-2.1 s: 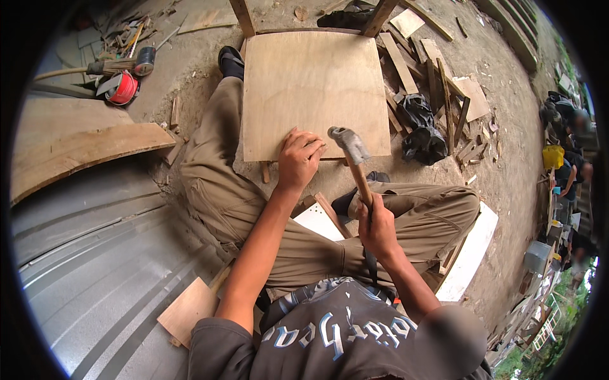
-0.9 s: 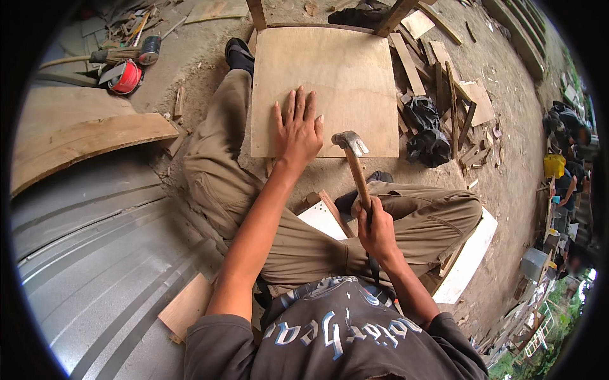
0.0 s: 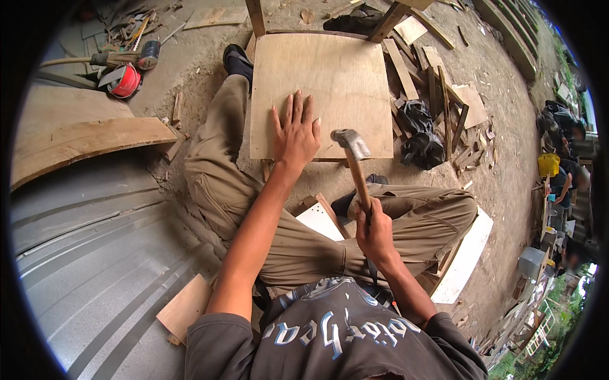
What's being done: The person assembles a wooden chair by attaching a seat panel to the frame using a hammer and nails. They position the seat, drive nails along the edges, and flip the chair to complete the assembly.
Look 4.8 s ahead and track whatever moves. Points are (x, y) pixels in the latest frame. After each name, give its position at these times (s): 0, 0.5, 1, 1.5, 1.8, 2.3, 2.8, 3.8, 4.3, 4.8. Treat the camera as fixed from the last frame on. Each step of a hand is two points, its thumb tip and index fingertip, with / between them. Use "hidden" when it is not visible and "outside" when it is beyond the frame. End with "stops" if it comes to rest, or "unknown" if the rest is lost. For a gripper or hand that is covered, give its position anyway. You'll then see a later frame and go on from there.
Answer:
claw hammer with wooden handle: (357, 171) (354, 183) (394, 191) (380, 172) (366, 177) (387, 163) (348, 183) (444, 181) (363, 177) (343, 182)
right hand: (363, 208)/(364, 202) (356, 221)/(360, 215) (364, 215)/(366, 208) (367, 216)/(368, 209) (357, 214)/(359, 212) (380, 213)/(366, 204) (356, 218)/(348, 223) (402, 234)/(376, 221) (367, 214)/(359, 224) (348, 210)/(348, 216)

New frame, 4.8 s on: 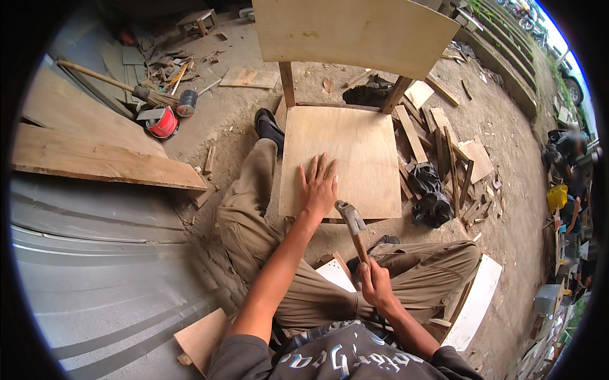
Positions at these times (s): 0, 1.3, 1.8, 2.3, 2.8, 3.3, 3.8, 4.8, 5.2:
claw hammer with wooden handle: (358, 237) (397, 208) (416, 184) (367, 228) (363, 231) (415, 197) (402, 210) (399, 219) (396, 212)
left hand: (334, 177)/(334, 157) (332, 216)/(339, 200) (331, 194)/(328, 182) (334, 176)/(325, 154) (335, 176)/(326, 154) (344, 200)/(341, 171) (324, 210)/(339, 202) (347, 128)/(337, 108) (340, 135)/(333, 114)
right hand: (361, 262)/(361, 268) (398, 218)/(402, 220) (413, 196)/(412, 204) (375, 257)/(371, 268) (372, 258)/(374, 264) (412, 223)/(402, 235) (406, 223)/(408, 221) (397, 227)/(404, 233) (395, 224)/(401, 227)

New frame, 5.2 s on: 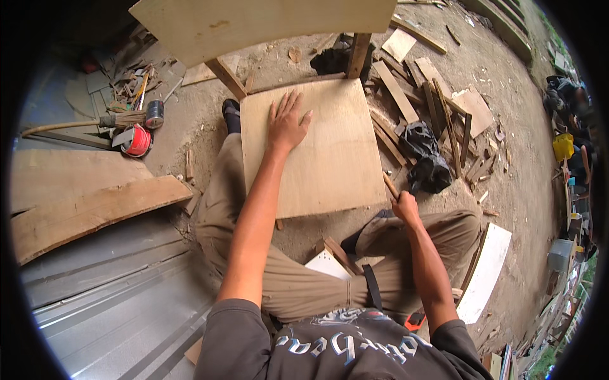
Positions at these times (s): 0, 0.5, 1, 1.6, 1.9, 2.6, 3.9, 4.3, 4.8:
wooden chair with plywood seat and backrest: (311, 149) (314, 149) (304, 106) (302, 104) (303, 95) (307, 90) (301, 82) (301, 82) (310, 115)
left hand: (311, 117)/(299, 95) (299, 210)/(312, 184) (288, 136)/(297, 127) (272, 87)/(266, 66) (264, 70)/(266, 56) (254, 48)/(262, 35) (196, 63)/(199, 62) (235, 78)/(244, 88) (249, 151)/(254, 151)
right hand: (392, 200)/(399, 201) (346, 210)/(342, 184) (338, 128)/(324, 113) (321, 66)/(321, 58) (316, 54)/(312, 42) (313, 34)/(309, 18) (336, 50)/(315, 56) (329, 56)/(322, 64) (342, 146)/(342, 142)

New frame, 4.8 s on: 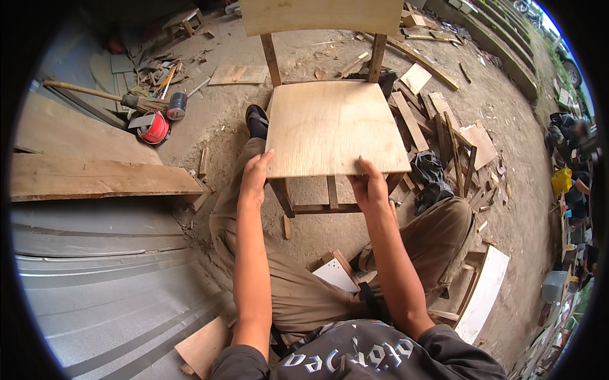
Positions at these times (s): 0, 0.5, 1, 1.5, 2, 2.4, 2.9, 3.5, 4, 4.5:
wooden chair with plywood seat and backrest: (334, 126) (330, 153) (332, 157) (331, 154) (332, 156) (332, 152) (331, 154) (334, 153) (342, 149) (457, 126)
left hand: (274, 149)/(276, 153) (282, 161)/(273, 169) (288, 143)/(274, 160) (286, 142)/(274, 158) (286, 148)/(273, 164) (288, 142)/(266, 139) (318, 148)/(306, 125) (287, 156)/(273, 166) (292, 149)/(277, 164) (404, 86)/(378, 95)
right hand: (362, 157)/(361, 154) (378, 181)/(381, 191) (373, 152)/(390, 164) (372, 149)/(388, 161) (374, 157)/(383, 172) (370, 146)/(394, 137) (346, 148)/(358, 125) (381, 165)/(389, 177) (390, 169)/(391, 185) (487, 186)/(473, 184)

